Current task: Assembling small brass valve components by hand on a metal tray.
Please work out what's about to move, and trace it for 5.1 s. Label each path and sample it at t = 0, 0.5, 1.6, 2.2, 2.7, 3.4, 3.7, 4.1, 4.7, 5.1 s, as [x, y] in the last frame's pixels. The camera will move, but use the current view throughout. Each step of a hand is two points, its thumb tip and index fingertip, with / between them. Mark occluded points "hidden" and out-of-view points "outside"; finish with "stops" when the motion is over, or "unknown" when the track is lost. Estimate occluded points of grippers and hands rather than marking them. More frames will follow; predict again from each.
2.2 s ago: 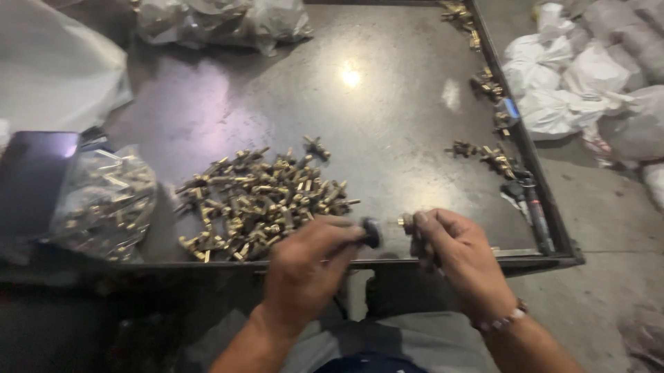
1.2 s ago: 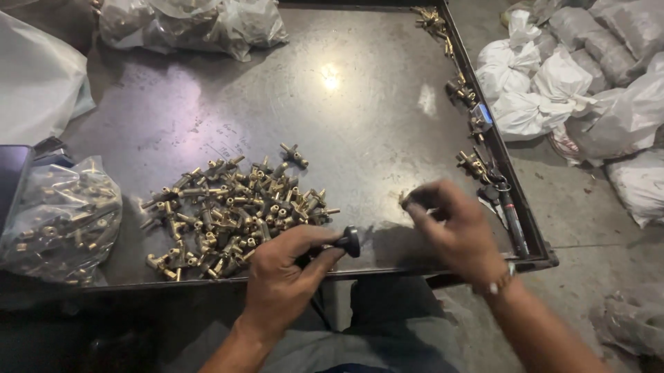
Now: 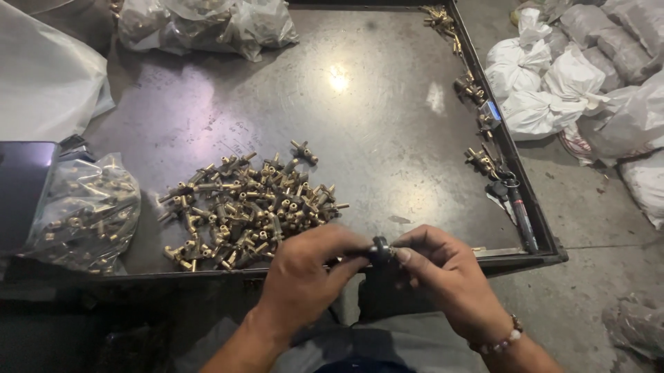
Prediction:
black round knob tool: [380, 252] [350, 234] [385, 228] [387, 250] [394, 250] [347, 240] [348, 241] [351, 243] [359, 224] [358, 245]
small brass valve: [402, 259] [346, 173] hidden hidden hidden hidden hidden hidden hidden hidden
small brass valve: [479, 160] [479, 160] [418, 222] [403, 250] [415, 252] hidden hidden hidden hidden hidden
small brass valve: hidden [391, 145] [391, 145] [391, 145] [391, 145] [387, 148] [388, 151] [388, 167] [384, 222] [378, 244]
left hand: [366, 263]/[368, 246] [339, 244]/[335, 231] [376, 238]/[376, 223] [374, 248]/[375, 238] [379, 259]/[381, 247] [337, 251]/[333, 236] [337, 252]/[332, 235] [341, 252]/[337, 237] [349, 234]/[347, 221] [344, 243]/[349, 233]
right hand: [402, 254]/[394, 251] [381, 210]/[388, 162] [429, 228]/[420, 225] [408, 262]/[401, 246] [416, 242]/[410, 259] [403, 152]/[386, 138] [393, 161]/[398, 145] [375, 181]/[400, 170] [395, 222]/[392, 216] [391, 254]/[390, 239]

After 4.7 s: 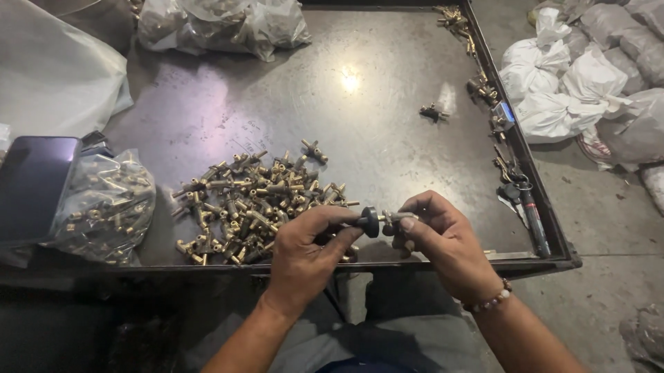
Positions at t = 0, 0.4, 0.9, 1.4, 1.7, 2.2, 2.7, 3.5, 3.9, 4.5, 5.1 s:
black round knob tool: [369, 222] [368, 243] [380, 238] [357, 229] [354, 228] [356, 228] [368, 225] [369, 242] [379, 228] [376, 226] [372, 226]
small brass valve: [394, 222] [389, 242] [401, 240] hidden hidden hidden hidden hidden hidden hidden hidden
small brass valve: [433, 112] [433, 112] [433, 112] [433, 112] [433, 113] [427, 160] [395, 229] [387, 242] [398, 232] hidden hidden
small brass valve: hidden hidden hidden hidden hidden [476, 142] [476, 142] [476, 142] [476, 142] [476, 142] [461, 155]
left hand: [360, 232]/[358, 218] [354, 241]/[360, 231] [366, 248]/[367, 233] [350, 240]/[345, 226] [349, 238]/[345, 226] [349, 237]/[344, 226] [359, 234]/[358, 221] [356, 237]/[359, 232] [368, 237]/[369, 225] [366, 241]/[367, 226] [364, 237]/[362, 222]
right hand: [405, 222]/[403, 216] [401, 253]/[400, 238] [403, 239]/[399, 232] [385, 161]/[389, 130] [432, 113]/[440, 95] [419, 168]/[431, 159] [409, 222]/[401, 216] [394, 255]/[391, 240] [401, 232]/[396, 220] [425, 176]/[430, 153] [451, 161]/[457, 157]

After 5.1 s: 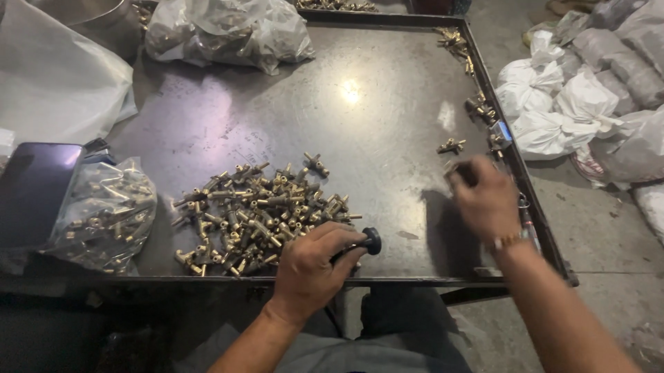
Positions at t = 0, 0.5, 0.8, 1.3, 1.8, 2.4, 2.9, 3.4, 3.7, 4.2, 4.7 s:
small brass valve: [459, 171] [389, 246] [390, 253] [390, 245] [419, 216] hidden hidden hidden hidden hidden hidden
small brass valve: [451, 146] [451, 146] [451, 146] [451, 146] [451, 146] [451, 148] [396, 224] [391, 244] [403, 237] [413, 240] [411, 242]
left hand: [362, 252]/[360, 237] [360, 250]/[362, 237] [365, 254]/[366, 241] [361, 252]/[365, 236] [355, 244]/[353, 234] [362, 254]/[360, 239] [361, 242]/[357, 230] [353, 241]/[355, 231] [356, 244]/[362, 229] [362, 248]/[365, 231] [367, 251]/[372, 237]
right hand: [448, 177]/[454, 172] [396, 256]/[388, 239] [391, 260]/[384, 242] [396, 252]/[392, 242] [426, 215]/[418, 215] [458, 151]/[454, 141] [403, 229]/[400, 224] [390, 264]/[388, 247] [393, 250]/[392, 236] [399, 250]/[391, 238] [402, 246]/[395, 235]

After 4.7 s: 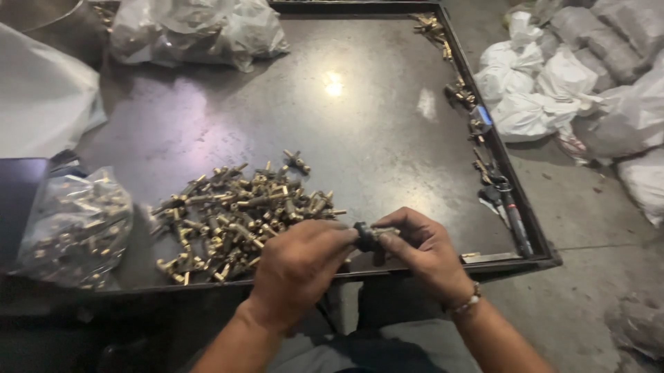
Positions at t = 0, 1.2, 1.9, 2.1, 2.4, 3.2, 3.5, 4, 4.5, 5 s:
left hand: [346, 247]/[351, 232] [346, 242]/[351, 224] [344, 242]/[349, 230] [345, 246]/[356, 229] [349, 245]/[351, 230] [339, 237]/[344, 232] [344, 246]/[353, 233] [344, 248]/[355, 235] [345, 245]/[353, 233] [350, 250]/[358, 238]

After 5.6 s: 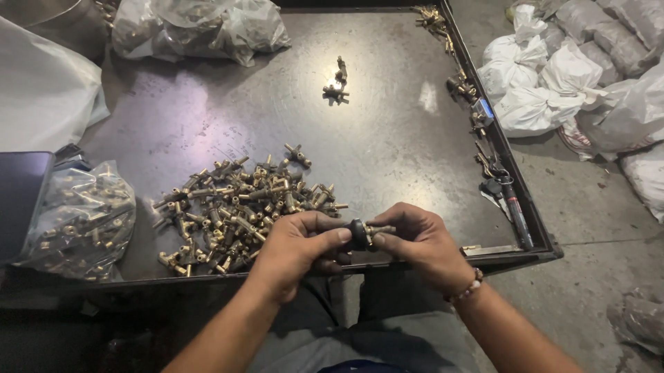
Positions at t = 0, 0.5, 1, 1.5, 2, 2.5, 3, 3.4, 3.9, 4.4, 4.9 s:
black round knob tool: [357, 235] [350, 221] [297, 222] [294, 214] [312, 219] [370, 242] [369, 245] [381, 258] [375, 260] [297, 221] [313, 232]
small brass valve: [341, 70] [341, 70] [341, 70] [328, 98] [368, 141] [432, 210] [432, 210] [432, 210] [432, 210] [432, 210] [436, 197]
small brass valve: [335, 94] [335, 94] [335, 94] [323, 107] [409, 192] [397, 245] [396, 251] [398, 259] [391, 260] [351, 206] hidden
left hand: [344, 234]/[346, 232] [338, 236]/[341, 220] [292, 238]/[288, 224] [290, 234]/[287, 217] [306, 232]/[301, 219] [360, 251]/[358, 236] [358, 254]/[359, 237] [369, 264]/[368, 247] [360, 266]/[363, 248] [286, 234]/[282, 219] [304, 241]/[300, 217]
right hand: [379, 239]/[373, 227] [385, 216]/[376, 216] [325, 106]/[333, 80] [319, 105]/[322, 102] [404, 198]/[408, 184] [405, 257]/[403, 242] [406, 264]/[402, 249] [401, 273]/[397, 256] [396, 269]/[390, 256] [373, 219]/[368, 197] [425, 204]/[434, 196]

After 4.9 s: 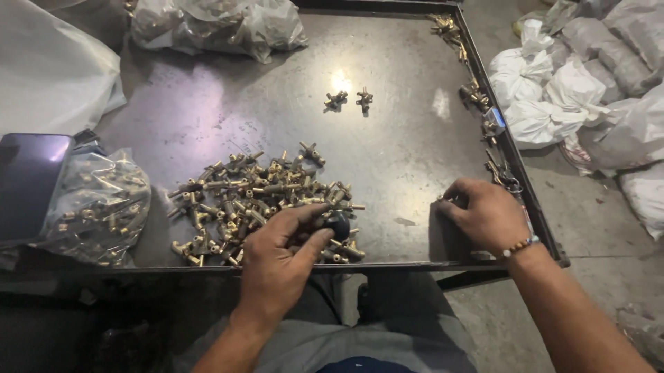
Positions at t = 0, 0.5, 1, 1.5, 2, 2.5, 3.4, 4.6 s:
black round knob tool: [336, 225] [389, 231] [383, 254] [395, 247] [308, 205] [305, 201] [369, 221] [303, 201]
small brass valve: [452, 199] [416, 232] [399, 254] [411, 249] hidden hidden hidden hidden
small brass valve: [335, 100] [335, 100] [335, 100] [335, 100] [335, 100] [345, 119] [388, 227] [337, 198]
left hand: [327, 233]/[323, 209] [376, 239]/[376, 225] [369, 249]/[375, 244] [380, 259]/[381, 245] [302, 219]/[295, 207] [300, 218]/[294, 202] [361, 232]/[359, 220] [298, 213]/[288, 202]
right hand: [443, 205]/[451, 197] [430, 232]/[422, 225] [411, 268]/[408, 252] [417, 244]/[407, 240] [351, 144]/[352, 118] [356, 113]/[358, 119] [404, 218]/[391, 222] [363, 201]/[362, 176]

